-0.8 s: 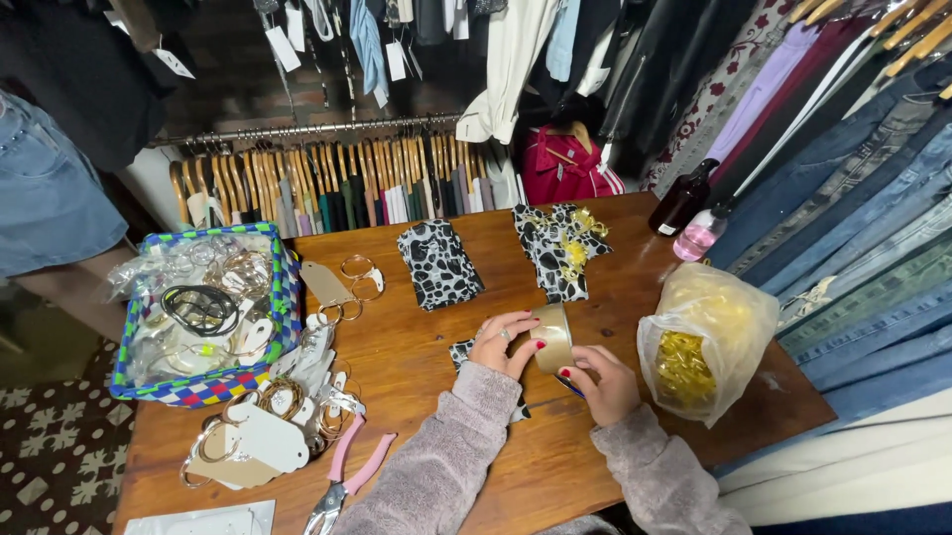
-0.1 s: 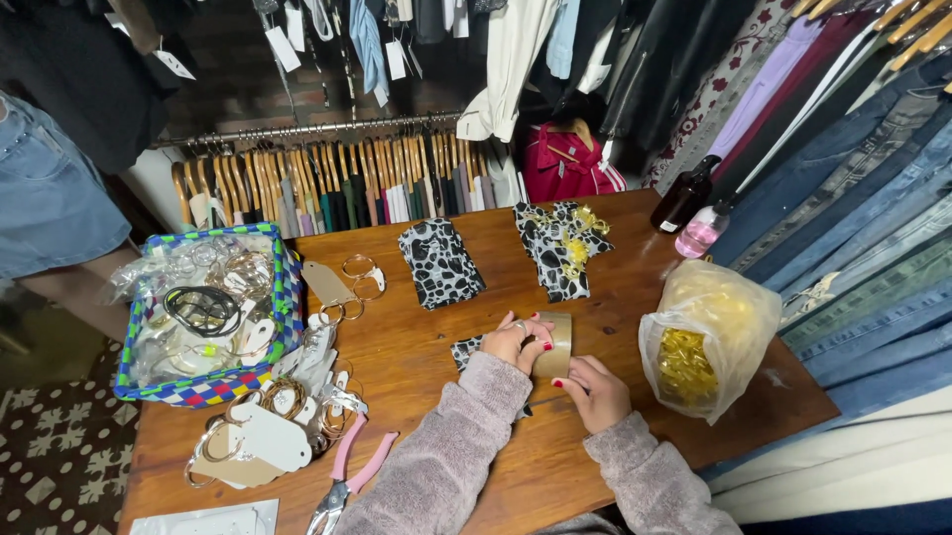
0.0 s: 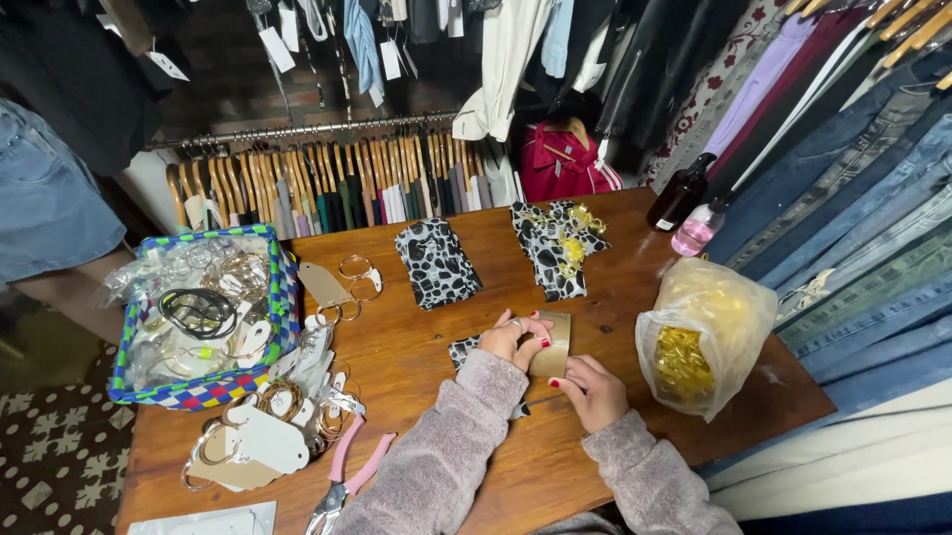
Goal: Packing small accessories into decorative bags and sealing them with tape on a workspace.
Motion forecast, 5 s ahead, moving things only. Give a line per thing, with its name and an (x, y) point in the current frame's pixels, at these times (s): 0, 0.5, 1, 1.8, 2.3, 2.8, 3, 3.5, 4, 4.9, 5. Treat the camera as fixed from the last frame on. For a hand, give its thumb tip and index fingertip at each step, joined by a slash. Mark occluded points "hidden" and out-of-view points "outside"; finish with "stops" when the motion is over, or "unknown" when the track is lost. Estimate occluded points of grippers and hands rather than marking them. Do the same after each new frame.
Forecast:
roll of clear packing tape: (550, 345) (561, 345) (567, 344) (570, 353) (571, 353) (564, 351) (561, 349) (555, 344) (565, 343) stops
small blue-handled scissors: (577, 386) (581, 389) (621, 400) (610, 339) (602, 331) (603, 328) (597, 325) (593, 342) (609, 332) (611, 318) (613, 321)
left hand: (548, 339)/(547, 340) (556, 328)/(557, 337) (565, 328)/(548, 333) (579, 330)/(585, 320) (576, 321)/(581, 307) (575, 320)/(579, 303) (570, 311)/(572, 292) (557, 301)/(557, 286) (549, 298)/(550, 288) stops
right hand: (554, 377)/(553, 361) (594, 408)/(598, 403) (616, 407)/(628, 417) (614, 350)/(610, 344) (592, 340)/(588, 334) (588, 335)/(584, 332) (598, 331)/(600, 337) (557, 351)/(592, 354) (568, 345)/(595, 327) (577, 325)/(594, 324) (579, 330)/(597, 331)

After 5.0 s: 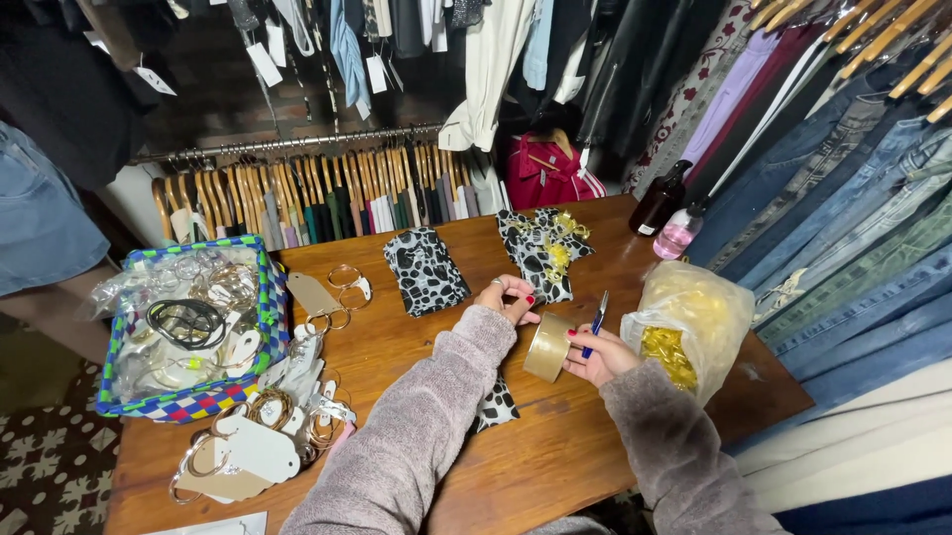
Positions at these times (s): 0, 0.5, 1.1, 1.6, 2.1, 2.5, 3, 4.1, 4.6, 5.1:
roll of clear packing tape: (549, 346) (583, 338) (591, 322) stops
small blue-handled scissors: (595, 322) (580, 313) (578, 366) (564, 350) (566, 337) (555, 345) (523, 375) stops
cut piece of clear tape: (533, 305) (532, 325) (520, 344) (521, 368) (514, 358) (509, 353) (500, 353) (501, 359) stops
left hand: (529, 300)/(531, 293) (532, 318)/(528, 310) (520, 335)/(513, 324) (519, 365)/(514, 339) (508, 358)/(490, 316) (507, 352)/(503, 347) (495, 354)/(495, 356) (499, 360)/(495, 362) stops
right hand: (563, 333)/(580, 334) (584, 350)/(594, 330) (586, 363)/(591, 361) (531, 366)/(556, 369) (526, 354)/(556, 352) (513, 347)/(537, 358) (528, 374)/(527, 406) (515, 375)/(523, 406) (517, 375)/(525, 406) (524, 375)/(525, 407)

